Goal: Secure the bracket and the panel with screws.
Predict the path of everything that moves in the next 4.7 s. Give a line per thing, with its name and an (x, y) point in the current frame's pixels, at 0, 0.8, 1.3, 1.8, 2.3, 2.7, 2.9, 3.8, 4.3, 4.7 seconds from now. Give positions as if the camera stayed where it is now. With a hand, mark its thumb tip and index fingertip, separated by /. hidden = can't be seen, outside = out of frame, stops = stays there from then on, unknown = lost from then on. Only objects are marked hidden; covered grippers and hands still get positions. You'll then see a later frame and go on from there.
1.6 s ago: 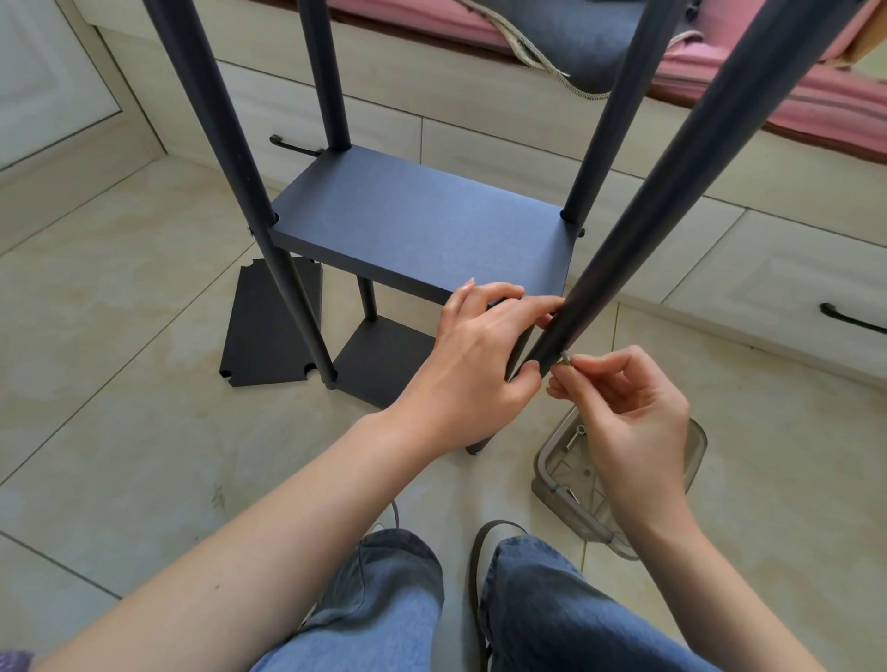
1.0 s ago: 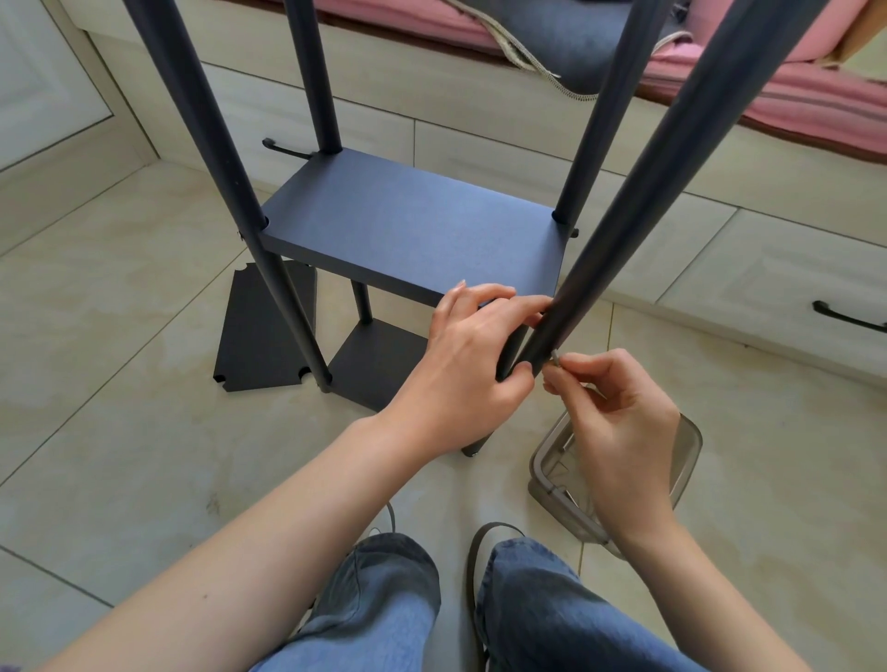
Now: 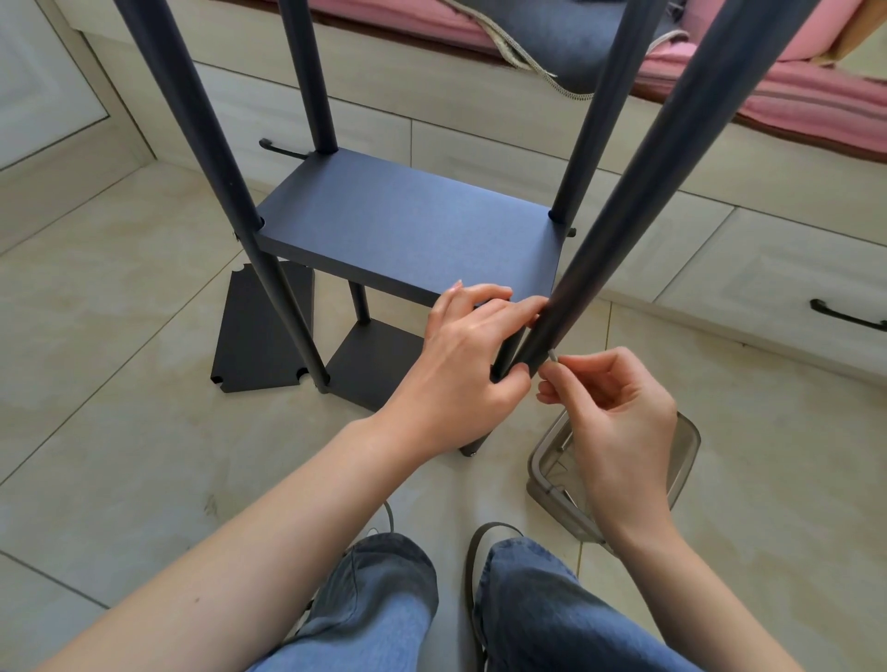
left hand: (523, 357)/(537, 294) (532, 341)/(548, 299) (523, 322)/(554, 308) (549, 335)/(562, 311) (551, 335)/(552, 310) stops

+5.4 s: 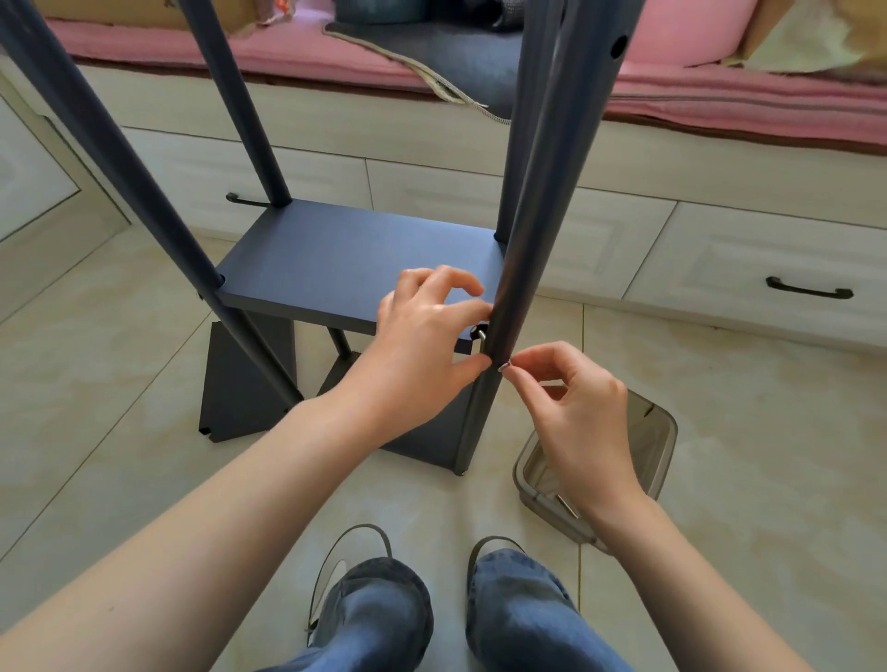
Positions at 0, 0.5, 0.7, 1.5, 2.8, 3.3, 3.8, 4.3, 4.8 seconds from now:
dark metal shelf rack: (363, 263) (361, 268) (360, 267) (358, 272) (347, 275) (348, 287) (361, 283) (368, 282) (357, 284)
silver screw: (503, 366) (480, 334) (480, 337) (471, 337) hidden hidden hidden hidden hidden
left hand: (487, 353)/(495, 322) (452, 370)/(450, 377) (437, 326)/(443, 328) (440, 326)/(448, 322) (429, 333)/(440, 331) (399, 379)/(377, 355) (459, 407)/(457, 354) (455, 399)/(453, 357) (452, 385)/(455, 330)
right hand: (507, 366)/(510, 360) (498, 369)/(501, 333) (497, 370)/(494, 330) (486, 365)/(480, 331) (468, 367)/(473, 292) (446, 399)/(450, 334) (456, 394)/(445, 338) (434, 452)/(457, 352) (437, 426)/(433, 348)

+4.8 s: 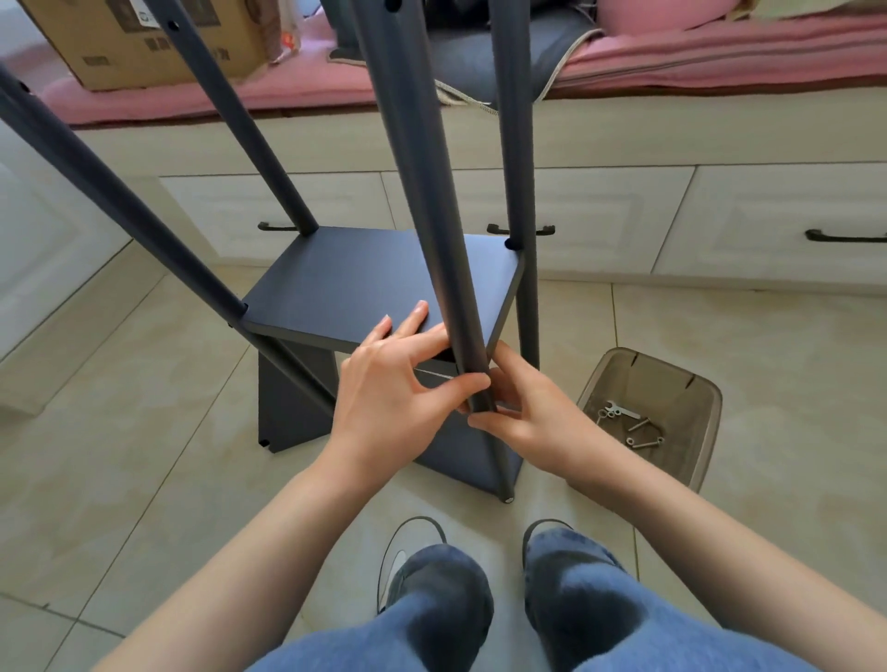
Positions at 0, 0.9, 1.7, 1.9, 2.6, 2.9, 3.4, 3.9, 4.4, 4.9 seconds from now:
dark metal shelf rack: (385, 288) (271, 293) (283, 392) (291, 406) (318, 427) (326, 424) (328, 423) (330, 418) stops
left hand: (482, 371)/(480, 319) (269, 335)/(269, 306) (262, 409)/(266, 398) (274, 427)/(274, 417) (295, 444)/(293, 439) (294, 444)/(295, 436) (292, 446)/(293, 438) (290, 446)/(289, 439) (292, 446)/(291, 438) (297, 444)/(296, 437)
right hand: (474, 413)/(462, 339) (396, 407)/(377, 374) (426, 398)/(405, 378) (428, 403)/(406, 382) (596, 456)/(584, 454) (646, 465)/(638, 463) (637, 438)/(626, 438) (634, 424)/(623, 435) (636, 432)/(631, 435) (622, 438)/(625, 442)

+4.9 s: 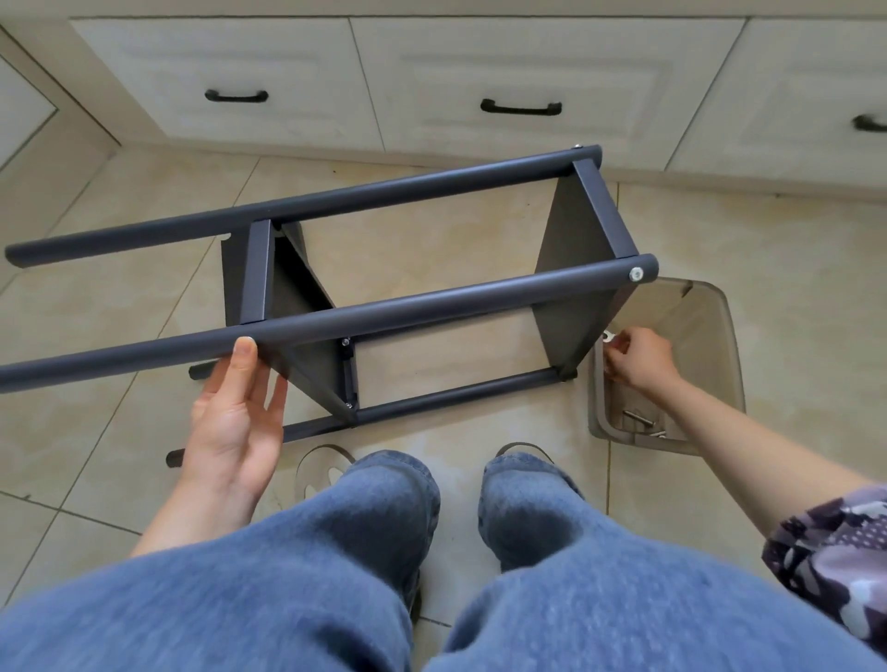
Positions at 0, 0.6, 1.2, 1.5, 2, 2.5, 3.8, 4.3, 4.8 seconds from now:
dark metal shelf rack: (294, 316) (282, 330) (264, 292) (259, 277) (212, 280) (208, 303) (205, 299) (202, 297) (196, 294)
silver screw: hidden hidden hidden (244, 333) (183, 350) (178, 382) (174, 377) (170, 378) (164, 367)
small metal nut: hidden hidden (313, 259) (297, 301) (226, 325) hidden hidden hidden hidden
left hand: (250, 341)/(249, 333) (257, 340)/(252, 336) (239, 340)/(248, 332) (250, 339)/(242, 330) (179, 344)/(195, 340) (176, 368)/(197, 363) (170, 371)/(118, 400) (178, 379)/(159, 325) (178, 385)/(207, 288)
right hand: (611, 347)/(613, 351) (556, 372)/(547, 370) (314, 260)/(320, 265) (295, 294)/(299, 306) (221, 324)/(226, 334) (205, 350)/(203, 361) (212, 358)/(210, 359) (203, 360)/(207, 357) (204, 359)/(199, 366)

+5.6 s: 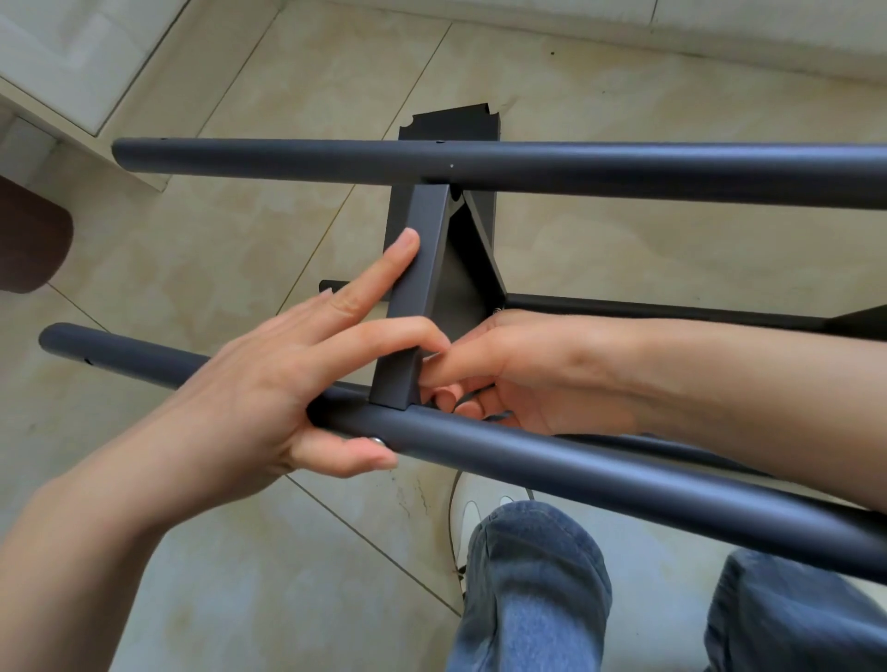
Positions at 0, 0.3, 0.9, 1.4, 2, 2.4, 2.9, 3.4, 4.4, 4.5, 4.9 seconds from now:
left hand: (394, 472)/(447, 352) (402, 466)/(447, 342) (411, 449)/(425, 260) (409, 455)/(430, 263) (414, 462)/(445, 277) (410, 468)/(446, 287) (408, 472)/(449, 285) (399, 471)/(454, 308) (402, 469)/(453, 320) stops
right hand: (404, 390)/(420, 405) (400, 396)/(405, 406) (403, 386)/(400, 400) (407, 389)/(413, 405) (416, 391)/(422, 404) (411, 389)/(421, 405) (402, 393)/(404, 411) (402, 391)/(417, 409) (409, 389)/(400, 402) (404, 384)/(410, 409) (401, 377)/(414, 410)

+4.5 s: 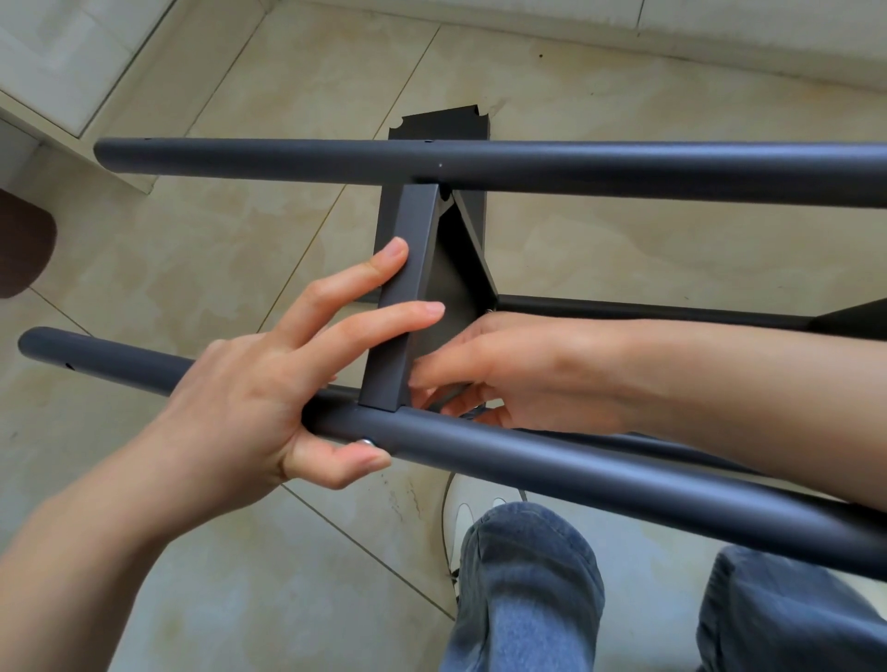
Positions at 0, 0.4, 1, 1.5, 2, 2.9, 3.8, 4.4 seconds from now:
dark metal shelf rack: (427, 295) (428, 296) (428, 296) (427, 296) (427, 297) (424, 296) (435, 336) (411, 204)
silver screw: (366, 442) (366, 444) (367, 442) (366, 444) (366, 444) (368, 442) (375, 432) (334, 329)
left hand: (392, 471)/(439, 319) (398, 472)/(440, 318) (395, 476)/(437, 317) (398, 471)/(438, 318) (396, 475)/(437, 317) (394, 476)/(440, 312) (395, 464)/(385, 355) (235, 355)/(296, 271)
right hand: (394, 386)/(399, 412) (390, 379)/(404, 413) (397, 389)/(410, 409) (399, 386)/(397, 400) (396, 390)/(398, 413) (413, 385)/(419, 410) (635, 187)/(663, 182) (826, 14)/outside

